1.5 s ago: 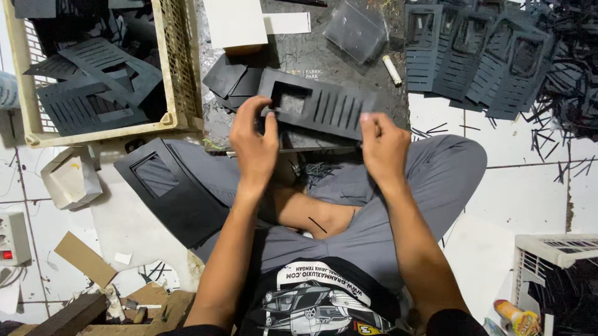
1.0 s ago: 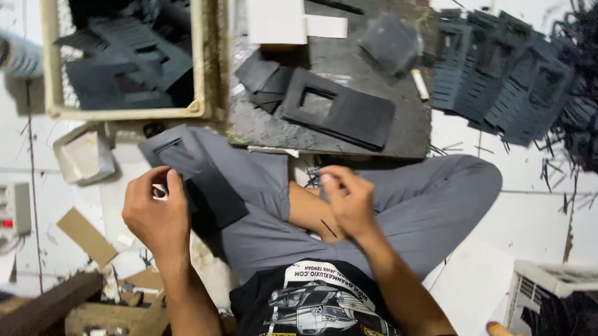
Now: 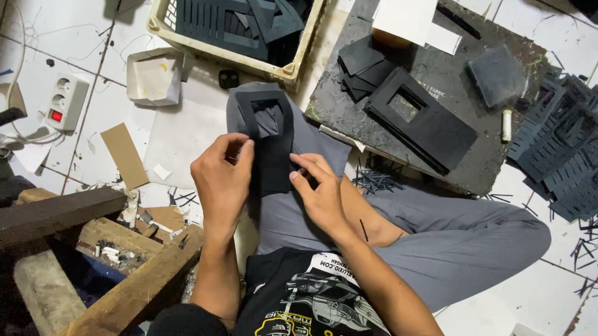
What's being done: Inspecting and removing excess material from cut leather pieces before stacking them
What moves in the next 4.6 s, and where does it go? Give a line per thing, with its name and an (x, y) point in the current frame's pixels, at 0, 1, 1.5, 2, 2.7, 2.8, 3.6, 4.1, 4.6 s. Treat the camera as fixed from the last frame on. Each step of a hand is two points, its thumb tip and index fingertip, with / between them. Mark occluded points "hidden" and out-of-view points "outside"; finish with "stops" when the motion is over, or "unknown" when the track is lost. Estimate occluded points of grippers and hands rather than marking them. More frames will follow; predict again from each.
black slotted leather panel with window: (268, 142) (378, 192) (385, 191) (391, 185) (386, 186) (386, 186) (383, 185) (383, 179) (390, 176)
left hand: (250, 144)/(247, 139) (380, 179)/(376, 183) (394, 185)/(376, 210) (394, 184)/(397, 197) (392, 184)/(391, 195) (394, 186)/(391, 194) (394, 193)/(396, 187) (389, 190)/(399, 185) (397, 192)/(405, 188)
right hand: (292, 174)/(290, 156) (407, 191)/(402, 182) (413, 197)/(406, 190) (419, 197)/(427, 184) (405, 197)/(434, 178) (404, 197)/(435, 177) (401, 202)/(412, 184) (397, 199)/(403, 192) (401, 202)/(398, 205)

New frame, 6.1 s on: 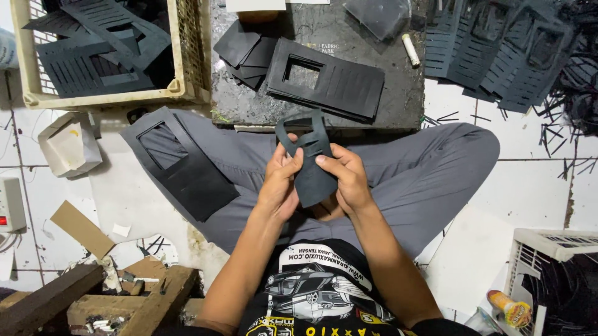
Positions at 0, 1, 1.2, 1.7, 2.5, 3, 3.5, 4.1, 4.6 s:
black slotted leather panel with window: (311, 161) (314, 159) (315, 161) (308, 149) (299, 144) (299, 145) (302, 146) (290, 144) (308, 153)
left hand: (297, 150)/(295, 139) (306, 154)/(301, 142) (302, 151)/(298, 139) (302, 147)/(294, 136) (311, 148)/(295, 140) (312, 147)/(301, 144) (308, 154)/(304, 163) (278, 131)/(280, 140) (296, 142)/(294, 149)
right hand: (318, 158)/(313, 152) (324, 159)/(321, 159) (322, 158)/(320, 159) (316, 147)/(321, 146) (315, 154)/(319, 151) (318, 151)/(318, 149) (319, 156)/(317, 159) (333, 165)/(331, 177) (368, 141)/(323, 143)

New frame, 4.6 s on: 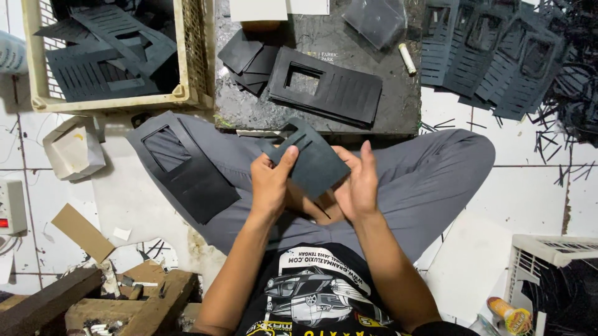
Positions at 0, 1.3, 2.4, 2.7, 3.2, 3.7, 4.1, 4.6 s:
black slotted leather panel with window: (308, 157) (311, 154) (298, 145) (300, 144) (295, 146) (305, 151) (309, 150) (305, 145)
left hand: (296, 146)/(294, 153) (302, 152)/(310, 155) (305, 149)/(304, 153) (307, 155)/(307, 159) (281, 140)/(283, 142) (292, 146)/(297, 150) (311, 156)/(303, 172) (304, 146)/(307, 158)
right hand: (368, 145)/(323, 147) (318, 167)/(317, 169) (306, 169)/(313, 158) (314, 164)/(318, 167) (330, 173)/(328, 184) (323, 165)/(318, 153) (320, 161)/(319, 156) (315, 160)/(331, 135)

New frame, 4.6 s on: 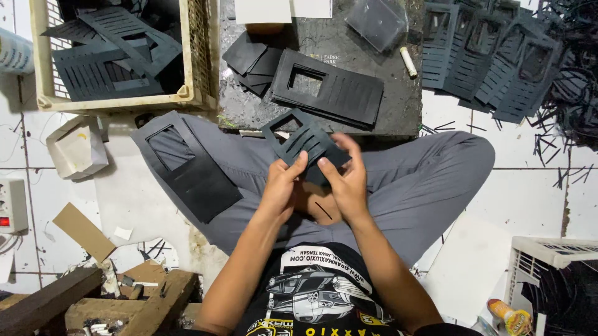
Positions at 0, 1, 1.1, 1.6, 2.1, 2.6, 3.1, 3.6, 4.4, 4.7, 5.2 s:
black slotted leather panel with window: (306, 147) (303, 142) (302, 138) (294, 136) (301, 143) (305, 143) (304, 141) (285, 135) (303, 138) (299, 137) (298, 140)
left hand: (306, 147)/(308, 159) (307, 147)/(312, 155) (302, 156)/(307, 162) (284, 137)/(284, 153) (298, 143)/(301, 151) (310, 152)/(311, 166) (315, 153)/(315, 162) (287, 134)/(285, 147) (314, 148)/(312, 162) (312, 139)/(313, 163) (308, 150)/(311, 166)
right hand: (317, 161)/(333, 137) (319, 160)/(316, 159) (318, 163)/(317, 164) (315, 177)/(312, 179) (330, 158)/(326, 161) (325, 156)/(319, 155) (319, 162)/(320, 160) (309, 180)/(310, 191) (326, 159)/(322, 158) (330, 163)/(324, 164) (320, 159)/(321, 155)

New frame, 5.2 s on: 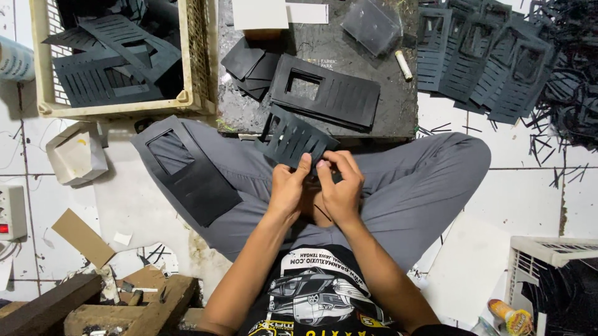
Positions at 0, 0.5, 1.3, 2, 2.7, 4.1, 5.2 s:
black slotted leather panel with window: (297, 142) (294, 140) (313, 153) (344, 162) (336, 152) (331, 92) (331, 92)
black slotted leather panel with window: (187, 172) (187, 172) (187, 172) (187, 172) (187, 172) (189, 172) (249, 157)
left hand: (307, 152)/(310, 168) (301, 148)/(308, 155) (296, 160)/(297, 153) (281, 142)/(282, 142) (293, 136)/(288, 121) (165, 180)/(164, 184) (237, 163)/(240, 158)
right hand: (319, 161)/(319, 157) (326, 162)/(321, 170) (340, 169)/(335, 178) (392, 171)/(387, 166) (382, 157)/(395, 133) (226, 190)/(220, 178) (262, 167)/(271, 142)

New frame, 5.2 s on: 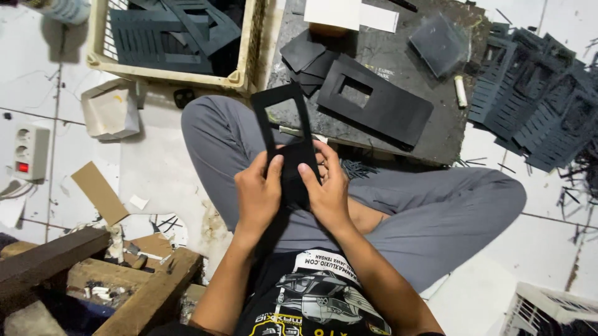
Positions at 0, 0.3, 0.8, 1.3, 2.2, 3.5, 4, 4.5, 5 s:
black slotted leather panel with window: (290, 152) (254, 151) (233, 157) (316, 153) (369, 192) (338, 162) (359, 173) (347, 175) (358, 173)
black leather panels with window: (290, 152) (255, 150) (207, 149) (224, 153) stops
left hand: (281, 157)/(284, 152) (241, 154)/(243, 143) (186, 157)/(170, 144) (323, 171)/(324, 157) (367, 193)/(368, 190) (323, 144)/(327, 151) (354, 172)/(344, 167) (346, 160)/(342, 162) (344, 157)/(340, 154)
right hand: (302, 166)/(314, 142) (271, 168)/(277, 145) (249, 163)/(249, 160) (331, 163)/(350, 141) (383, 191)/(390, 172) (352, 210)/(354, 213) (368, 179)/(370, 175) (359, 190)/(359, 190) (374, 185)/(380, 187)

